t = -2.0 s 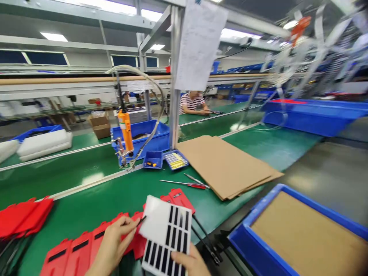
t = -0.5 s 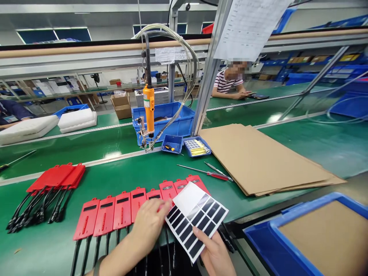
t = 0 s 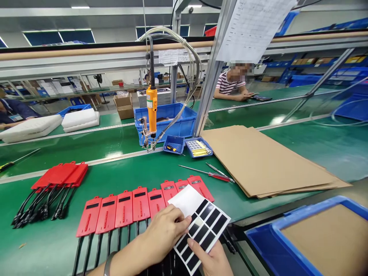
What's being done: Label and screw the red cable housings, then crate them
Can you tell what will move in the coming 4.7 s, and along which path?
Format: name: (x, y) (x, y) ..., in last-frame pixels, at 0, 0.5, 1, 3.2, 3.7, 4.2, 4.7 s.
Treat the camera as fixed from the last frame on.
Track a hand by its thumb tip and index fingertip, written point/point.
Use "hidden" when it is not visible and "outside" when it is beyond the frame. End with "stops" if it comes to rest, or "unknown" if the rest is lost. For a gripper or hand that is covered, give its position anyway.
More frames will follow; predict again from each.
white sheet of black labels: (198, 226) (210, 212) (211, 214) (206, 226) (209, 227) (223, 223) (221, 223)
black label strip: hidden (170, 187) (164, 179) (170, 187) stops
black label strip: hidden hidden hidden (202, 206) (204, 200) (185, 185) (184, 186)
left hand: (188, 227)/(193, 220) (167, 189)/(171, 190) (160, 183)/(164, 182) (202, 215)/(208, 211) (198, 204)/(203, 205) (177, 188)/(181, 186) (178, 189)/(181, 188)
right hand: (190, 237)/(189, 222) (208, 216)/(208, 208) (210, 218)/(212, 209) unknown

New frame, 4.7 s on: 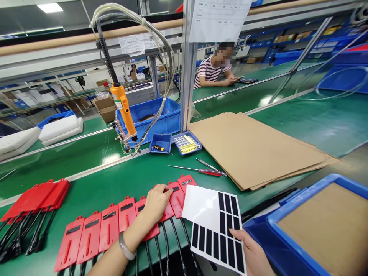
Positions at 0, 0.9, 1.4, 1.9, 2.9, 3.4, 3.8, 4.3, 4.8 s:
white sheet of black labels: (214, 226) (212, 229) (208, 236) (201, 233) (201, 234) (208, 232) (209, 232) (210, 233) hidden
black label strip: hidden hidden hidden (201, 216) (201, 209) (181, 188) (186, 182) stops
left hand: (167, 193)/(171, 191) (165, 196)/(171, 190) (197, 223)/(204, 211) (200, 230)/(207, 225) (200, 223)/(207, 220) (177, 194)/(181, 191) (180, 185)/(184, 185) (184, 184)/(186, 185) (183, 186)/(185, 185)
right hand: (226, 228)/(215, 218) (224, 229)/(218, 222) (219, 238)/(212, 229) (205, 250)/(197, 228) (207, 243)/(199, 223) (224, 225)/(215, 225) unknown

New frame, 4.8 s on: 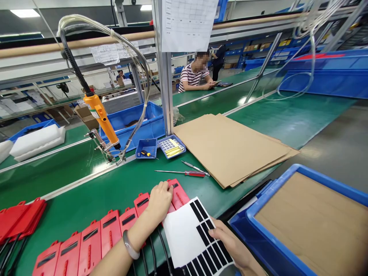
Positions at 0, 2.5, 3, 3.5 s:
red cable housing: (69, 256) hidden (78, 256) (76, 258)
red cable housing: (143, 205) (143, 205) (143, 205) (138, 215)
red cable housing: (178, 194) (167, 194) (169, 192) (168, 196)

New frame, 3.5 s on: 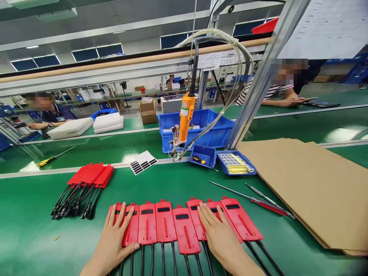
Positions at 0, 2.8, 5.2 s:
red cable housing: (117, 216) (106, 221) (131, 219)
red cable housing: (148, 223) (142, 218) hidden
red cable housing: (198, 219) (188, 234) (188, 234)
red cable housing: (217, 216) (207, 224) (207, 224)
red cable housing: (240, 219) (240, 219) (222, 218)
left hand: (135, 240)/(132, 211) (123, 218)/(122, 206) (135, 226)/(131, 209)
right hand: (211, 229)/(195, 209) (154, 222)/(140, 210) (227, 237)/(219, 212)

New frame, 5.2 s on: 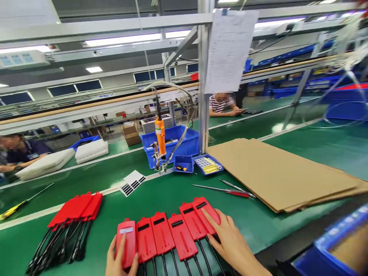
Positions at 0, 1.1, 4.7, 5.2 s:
red cable housing: (127, 242) (134, 240) hidden hidden
red cable housing: (193, 221) (189, 221) outside outside
red cable housing: (207, 215) (195, 216) outside outside
right hand: (215, 232)/(204, 210) (213, 240)/(193, 210) outside outside

